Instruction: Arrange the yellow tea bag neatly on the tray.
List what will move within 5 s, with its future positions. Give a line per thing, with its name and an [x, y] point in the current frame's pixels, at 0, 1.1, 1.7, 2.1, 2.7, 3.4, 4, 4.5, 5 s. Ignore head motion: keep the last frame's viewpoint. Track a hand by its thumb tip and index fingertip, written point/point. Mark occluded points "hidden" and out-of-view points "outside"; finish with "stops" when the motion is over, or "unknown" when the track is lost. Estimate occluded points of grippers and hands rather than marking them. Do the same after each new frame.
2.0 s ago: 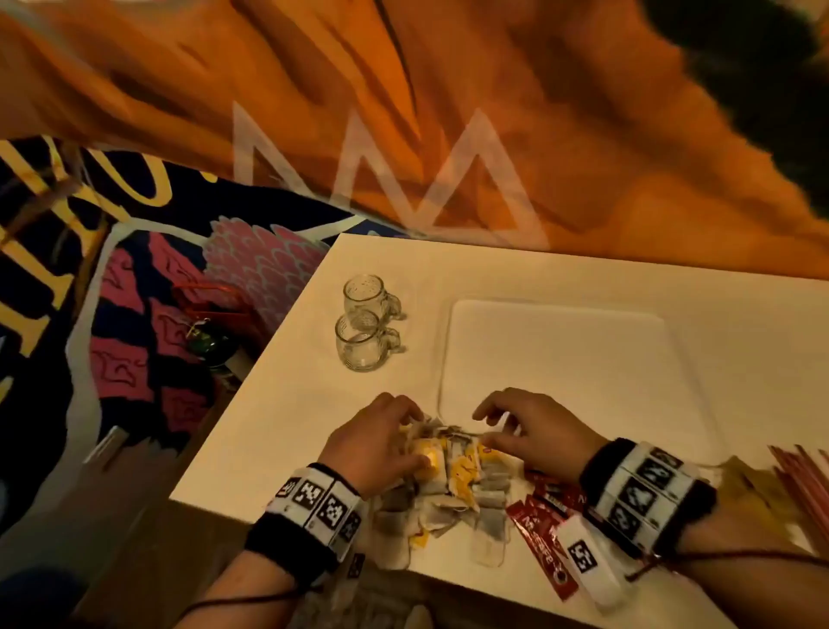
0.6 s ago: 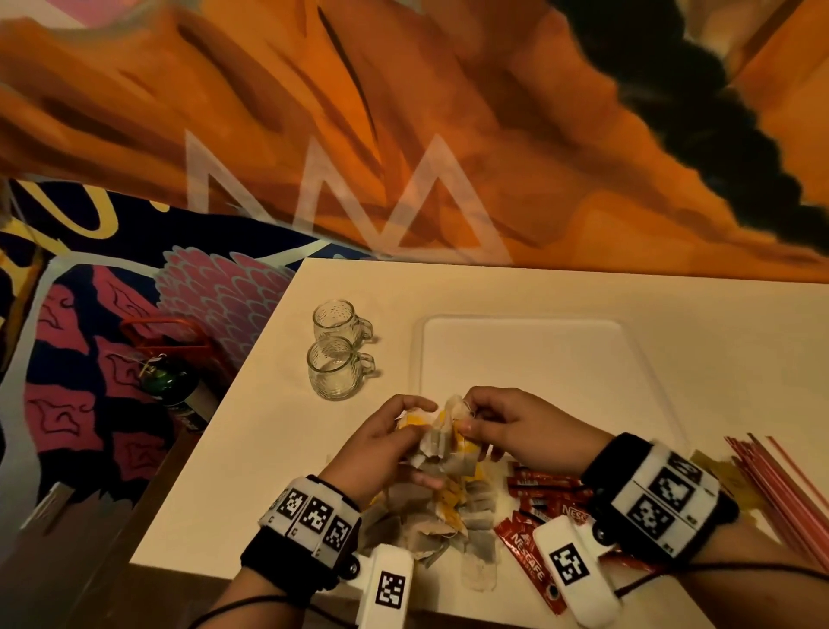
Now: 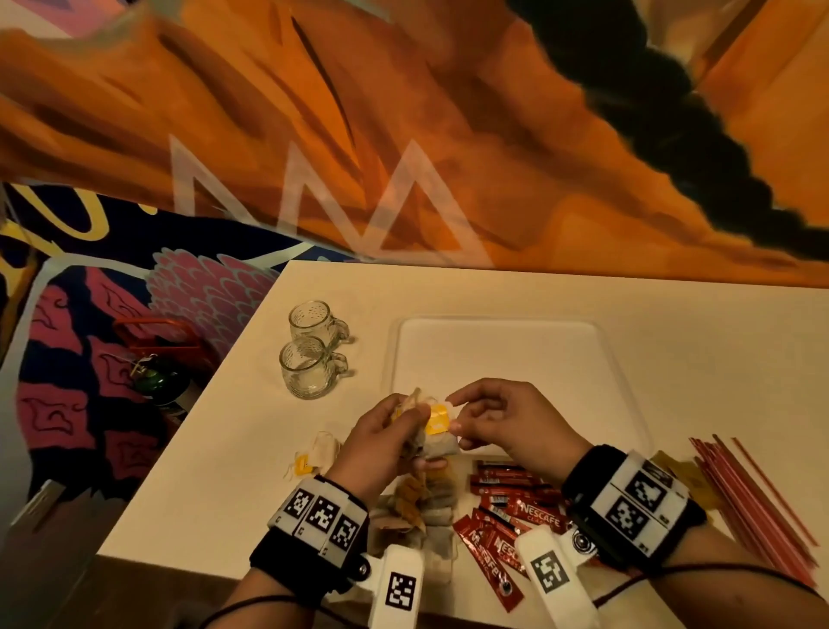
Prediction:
yellow-tagged tea bag: [438, 425] [414, 330] [411, 321] stops
yellow-tagged tea bag: hidden hidden hidden [405, 382] [447, 362] [437, 350] [438, 342] [432, 321] [431, 318]
bunch of tea bags: [414, 421] [376, 369] [380, 374] [391, 379] [394, 373] [402, 354] [381, 351] [384, 357] [405, 359]
left hand: [427, 406]/[433, 409] [383, 361]/[382, 364] [376, 358]/[389, 359] [403, 365]/[408, 368] [413, 355]/[426, 353] [426, 351]/[428, 355] [401, 348]/[401, 350] [404, 349]/[406, 357] [419, 352]/[420, 357]
right hand: [450, 427]/[449, 407] [425, 327]/[422, 335] [424, 316]/[424, 321] [413, 370]/[419, 375] [455, 358]/[453, 356] [454, 342]/[446, 330] [443, 338]/[446, 342] [437, 317]/[441, 320] [417, 317]/[418, 319]

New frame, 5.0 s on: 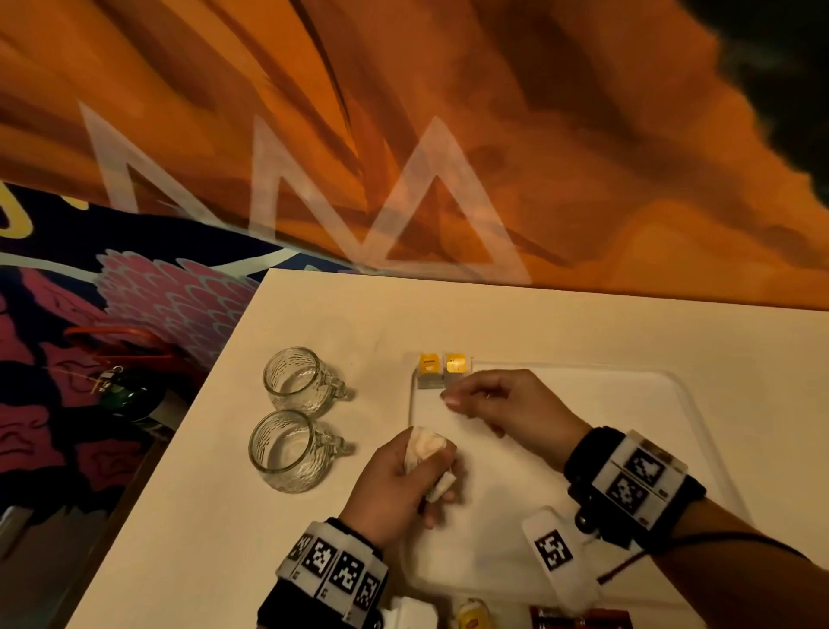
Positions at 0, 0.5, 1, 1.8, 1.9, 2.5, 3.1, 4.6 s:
yellow-tagged tea bag: hidden [467, 442] [493, 504] [493, 463] [496, 441] [483, 374] stops
yellow-tagged tea bag: hidden hidden hidden hidden hidden hidden [461, 462] [430, 439]
bunch of tea bags: [429, 458] [435, 502] [451, 487] [414, 457] [416, 455] [431, 457] [432, 451] [380, 466]
left hand: [449, 451]/[451, 456] [476, 478]/[460, 493] [489, 478]/[506, 460] [432, 437]/[436, 428] [432, 440]/[436, 432] [419, 440]/[435, 429] [447, 459]/[454, 426] [374, 443]/[391, 452]
right hand: [447, 400]/[447, 398] [491, 421]/[486, 421] [515, 484]/[505, 477] [505, 452]/[506, 457] [509, 429]/[510, 433] [491, 363]/[495, 367] [460, 452]/[473, 459] [431, 426]/[436, 429]

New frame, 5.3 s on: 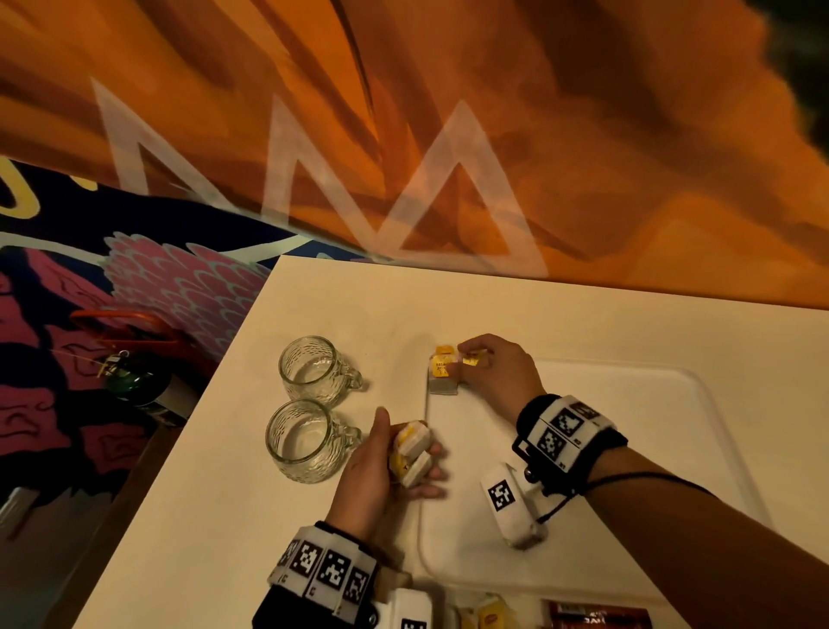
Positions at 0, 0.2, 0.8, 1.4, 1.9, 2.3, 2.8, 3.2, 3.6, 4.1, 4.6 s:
yellow-tagged tea bag: hidden hidden [492, 429] [488, 440] [473, 397] [470, 378] stops
yellow-tagged tea bag: hidden hidden [428, 458] [425, 444] [421, 465] [429, 460] [463, 459] [490, 470] [506, 410] [498, 378] [496, 367]
left hand: [386, 404]/[439, 438] [395, 400]/[454, 431] [481, 479]/[467, 436] [471, 444]/[464, 435] [415, 458]/[424, 441] [429, 450]/[433, 445] [460, 443]/[459, 443] [487, 459]/[492, 454] [471, 450]/[477, 441] [446, 452]/[455, 445] [458, 587]/[460, 566]
right hand: [449, 364]/[458, 355] [443, 404]/[461, 420] [510, 430]/[512, 427] [501, 433]/[504, 435] [482, 388]/[487, 389] [477, 370]/[484, 364] [477, 447]/[476, 444] [503, 464]/[506, 465] [516, 400]/[520, 403] [512, 373]/[519, 368] [505, 565]/[500, 558]

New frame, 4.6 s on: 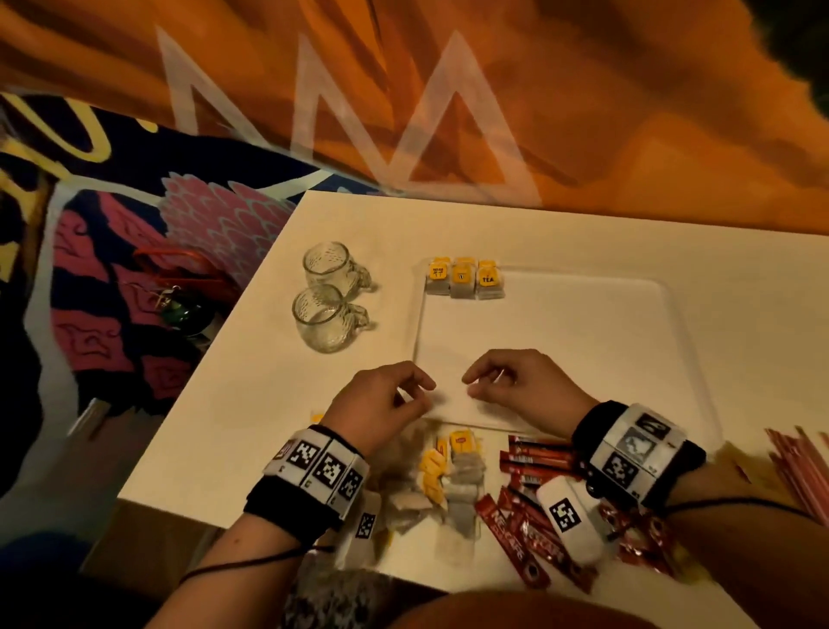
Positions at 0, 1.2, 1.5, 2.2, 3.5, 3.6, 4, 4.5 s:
yellow-tagged tea bag: hidden hidden hidden hidden [442, 315] [440, 300] [438, 282] [436, 279]
yellow-tagged tea bag: hidden hidden hidden hidden [414, 332] [413, 326] [412, 312] [461, 304]
small bunch of tea bags: [460, 450] [455, 452] [457, 448] [474, 389] [399, 326] [398, 320] [397, 306] hidden
left hand: [431, 400]/[435, 388] [444, 445]/[440, 438] [449, 444]/[453, 433] [447, 368]/[470, 384] [412, 329]/[419, 332] [410, 322]/[418, 325] [409, 308]/[418, 311] [413, 322]/[428, 320]
right hand: [469, 388]/[465, 383] [462, 456]/[458, 425] [462, 456]/[465, 441] [486, 381]/[486, 377] [442, 301]/[445, 301] [444, 287]/[445, 287] [441, 269]/[446, 266] [466, 300]/[472, 299]

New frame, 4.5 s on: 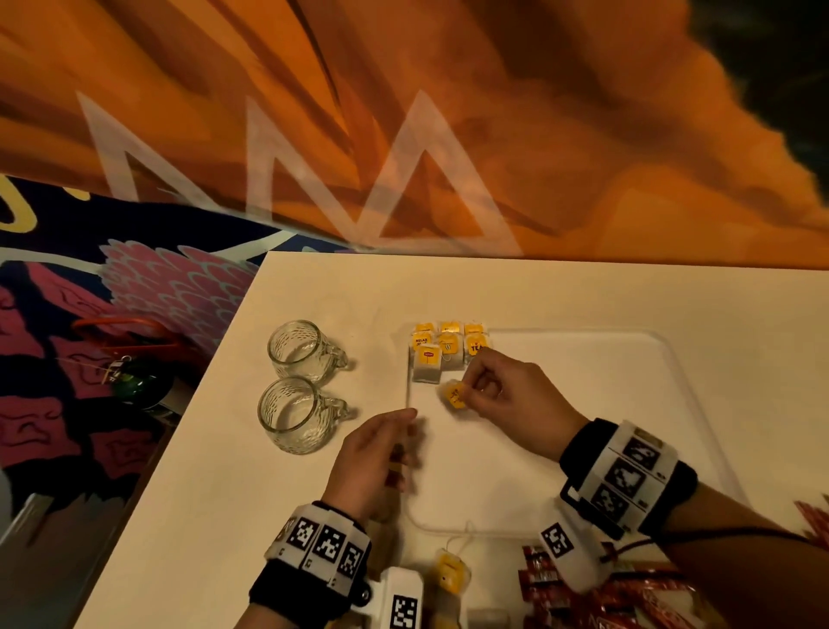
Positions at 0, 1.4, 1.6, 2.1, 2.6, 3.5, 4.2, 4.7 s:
yellow-tagged tea bag: [455, 396] [454, 371] [453, 370] [451, 369] [453, 360] stops
yellow-tagged tea bag: hidden [406, 427] [405, 426] [405, 422] [436, 400] [467, 418] [485, 367] [483, 355]
left hand: [402, 419]/[418, 413] [392, 412]/[399, 415] [394, 412]/[399, 415] [394, 413]/[399, 413] [418, 393]/[432, 393] [455, 411]/[461, 405] [428, 415]/[433, 409] [400, 445]/[406, 439]
right hand: [461, 391]/[467, 390] [422, 341]/[428, 345] [421, 358]/[435, 345] [415, 344]/[424, 335] [444, 402]/[450, 413] [479, 403]/[481, 404] [490, 346]/[493, 347] [476, 412]/[478, 408]

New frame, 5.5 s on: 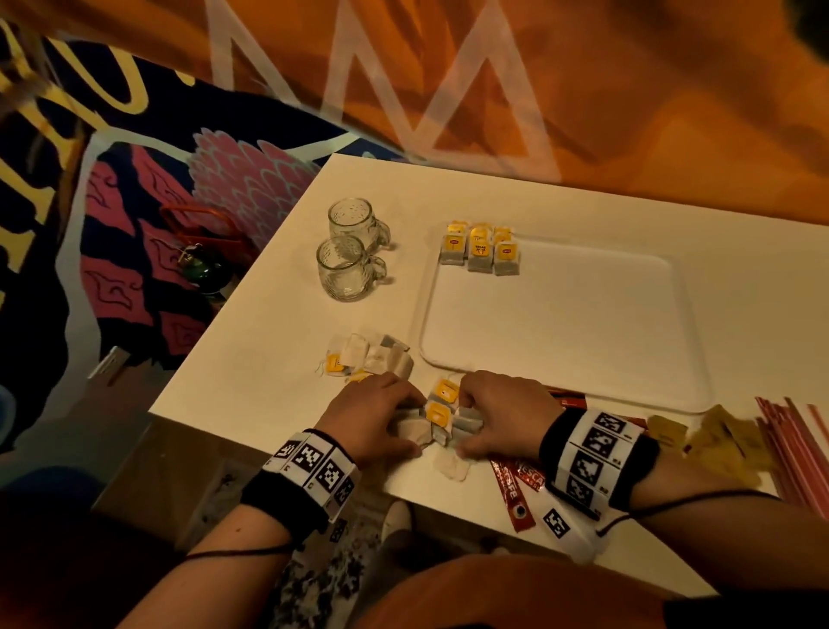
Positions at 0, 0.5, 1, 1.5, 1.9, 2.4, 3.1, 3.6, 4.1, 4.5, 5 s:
yellow-tagged tea bag: hidden hidden hidden [444, 400] [468, 300] [453, 274] [451, 246] stops
yellow-tagged tea bag: hidden hidden hidden hidden hidden hidden [431, 289] [449, 286] [472, 315] [480, 267] [478, 261]
small bunch of tea bags: [438, 423] [474, 388] [464, 344] [392, 323] [397, 303] [409, 286] [420, 272] [430, 269] [417, 271] [424, 277] [429, 274]
left hand: [421, 453]/[425, 399] [436, 390]/[444, 351] [470, 362]/[472, 336] [399, 324]/[400, 313] [402, 300]/[406, 297] [417, 281]/[413, 288] [440, 278]/[431, 274] [437, 281]/[440, 273] [419, 268]/[424, 275] [425, 273]/[428, 285] [429, 273]/[425, 281]
right hand: [456, 450]/[463, 407] [479, 390]/[482, 374] [475, 342]/[467, 353] [437, 394]/[446, 393] [471, 292]/[474, 293] [457, 262]/[460, 264] [441, 247]/[451, 254] [456, 272]/[458, 271] [471, 301]/[475, 303] [485, 256]/[488, 259] [480, 246]/[489, 242]

